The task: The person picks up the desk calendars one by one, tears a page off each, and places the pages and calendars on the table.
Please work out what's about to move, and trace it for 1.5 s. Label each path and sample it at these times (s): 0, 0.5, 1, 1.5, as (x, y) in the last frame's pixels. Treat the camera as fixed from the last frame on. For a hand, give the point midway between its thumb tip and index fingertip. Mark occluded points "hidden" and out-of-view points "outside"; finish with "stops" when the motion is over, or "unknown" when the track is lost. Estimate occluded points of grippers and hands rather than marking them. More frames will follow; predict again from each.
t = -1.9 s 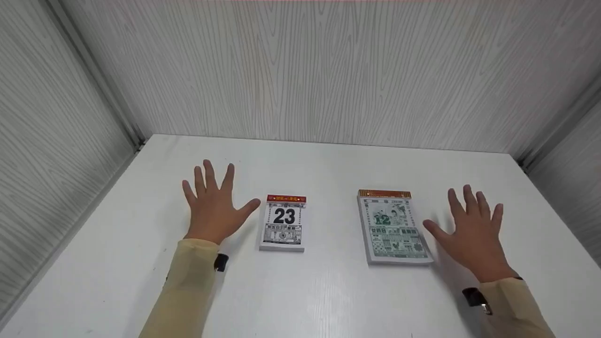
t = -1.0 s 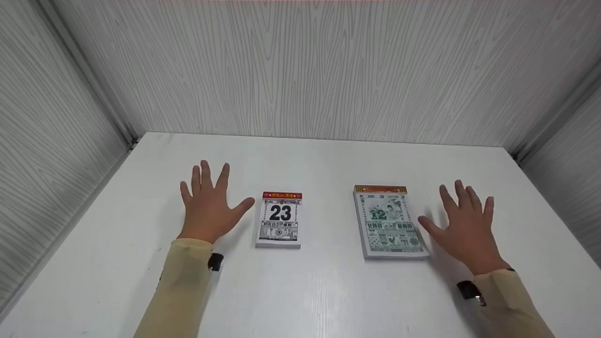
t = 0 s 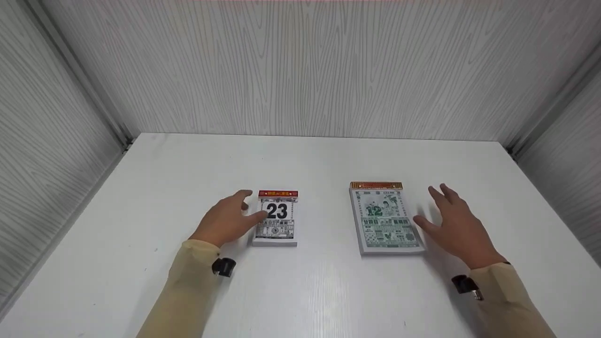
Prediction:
left hand: (255, 197) (256, 216) (257, 224) (262, 226)
right hand: (418, 199) (414, 209) (403, 211) (378, 213)

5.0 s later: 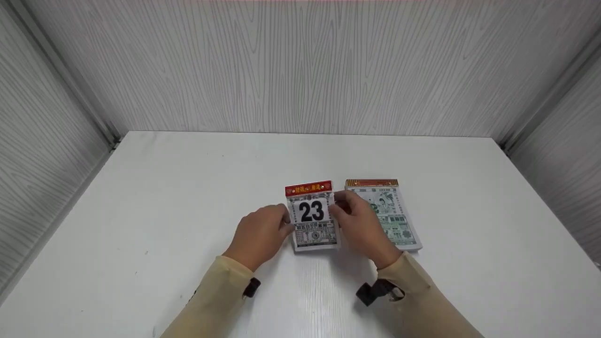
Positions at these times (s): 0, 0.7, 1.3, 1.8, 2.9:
left hand: (288, 223) (280, 190) (292, 187) (294, 192) (291, 186)
right hand: (325, 198) (332, 192) (325, 197) (325, 192) (334, 183)

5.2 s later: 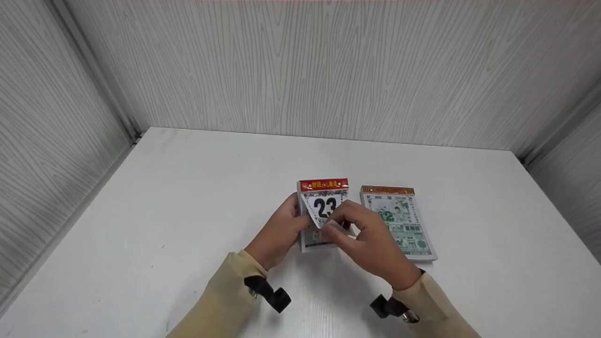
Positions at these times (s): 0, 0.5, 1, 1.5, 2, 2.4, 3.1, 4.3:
small tear-off calendar with red header: (324, 215) (326, 219) (326, 221) (329, 223) (328, 223) (330, 223) (330, 225) (327, 232)
right hand: (321, 225) (313, 228) (326, 212) (328, 205) (325, 211) (320, 214) (328, 210) (332, 209)

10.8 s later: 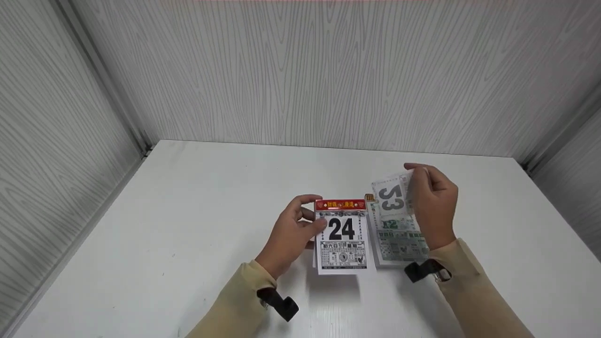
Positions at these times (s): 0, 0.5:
right hand: (406, 162) (405, 179)

